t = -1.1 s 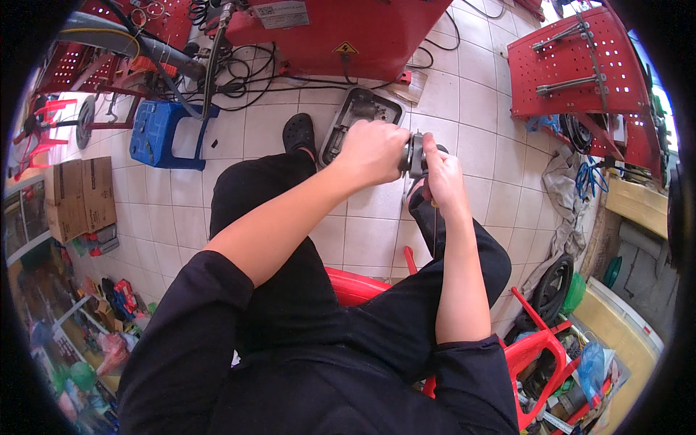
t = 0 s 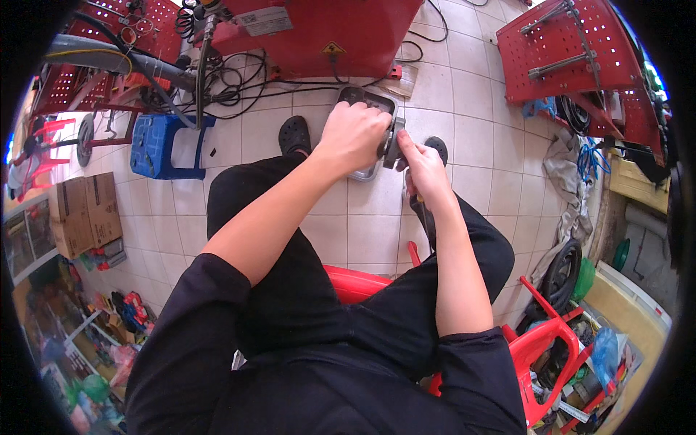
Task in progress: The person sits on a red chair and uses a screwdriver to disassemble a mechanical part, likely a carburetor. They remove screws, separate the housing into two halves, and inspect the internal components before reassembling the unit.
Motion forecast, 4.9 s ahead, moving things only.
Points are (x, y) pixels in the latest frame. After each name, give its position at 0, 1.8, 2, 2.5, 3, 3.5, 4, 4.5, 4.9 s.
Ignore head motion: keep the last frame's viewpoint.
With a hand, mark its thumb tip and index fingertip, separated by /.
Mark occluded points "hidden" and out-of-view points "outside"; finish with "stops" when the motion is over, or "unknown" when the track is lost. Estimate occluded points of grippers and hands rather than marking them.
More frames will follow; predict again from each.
grey and black metal motor housing: (389, 144) (393, 125) (394, 121) (392, 115) (386, 106) (371, 109) (380, 109) (378, 122) (385, 118)
red and yellow screwdriver: (420, 200) (433, 151) (430, 148) (428, 151) (432, 153) (412, 147) (414, 153) (405, 154) (404, 172)
left hand: (373, 147)/(379, 126) (397, 144)/(395, 113) (400, 143)/(397, 105) (400, 139)/(398, 101) (405, 133)/(397, 107) (385, 136)/(383, 109) (357, 105)/(388, 98) (359, 90)/(389, 104) (369, 92)/(399, 99)
right hand: (395, 137)/(398, 150) (401, 134)/(413, 121) (400, 133)/(415, 135) (397, 136)/(414, 139) (400, 139)/(414, 121) (395, 133)/(400, 134) (404, 115)/(396, 131) (393, 122)/(383, 145) (406, 122)/(394, 135)

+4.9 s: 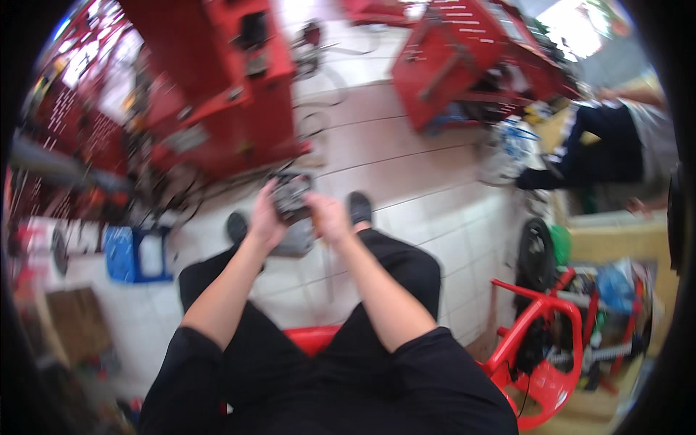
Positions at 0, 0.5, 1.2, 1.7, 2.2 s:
grey and black metal motor housing: (290, 196) (300, 196) (304, 201) (309, 204) (306, 208)
red and yellow screwdriver: (319, 233) (326, 238) (333, 239) stops
left hand: (272, 180)/(299, 176) (282, 179)/(305, 180) (288, 184)/(307, 188) (298, 191)/(311, 194) (290, 185)/(316, 197)
right hand: (306, 193)/(302, 207) (318, 189)/(318, 208) (325, 187)/(324, 203) stops

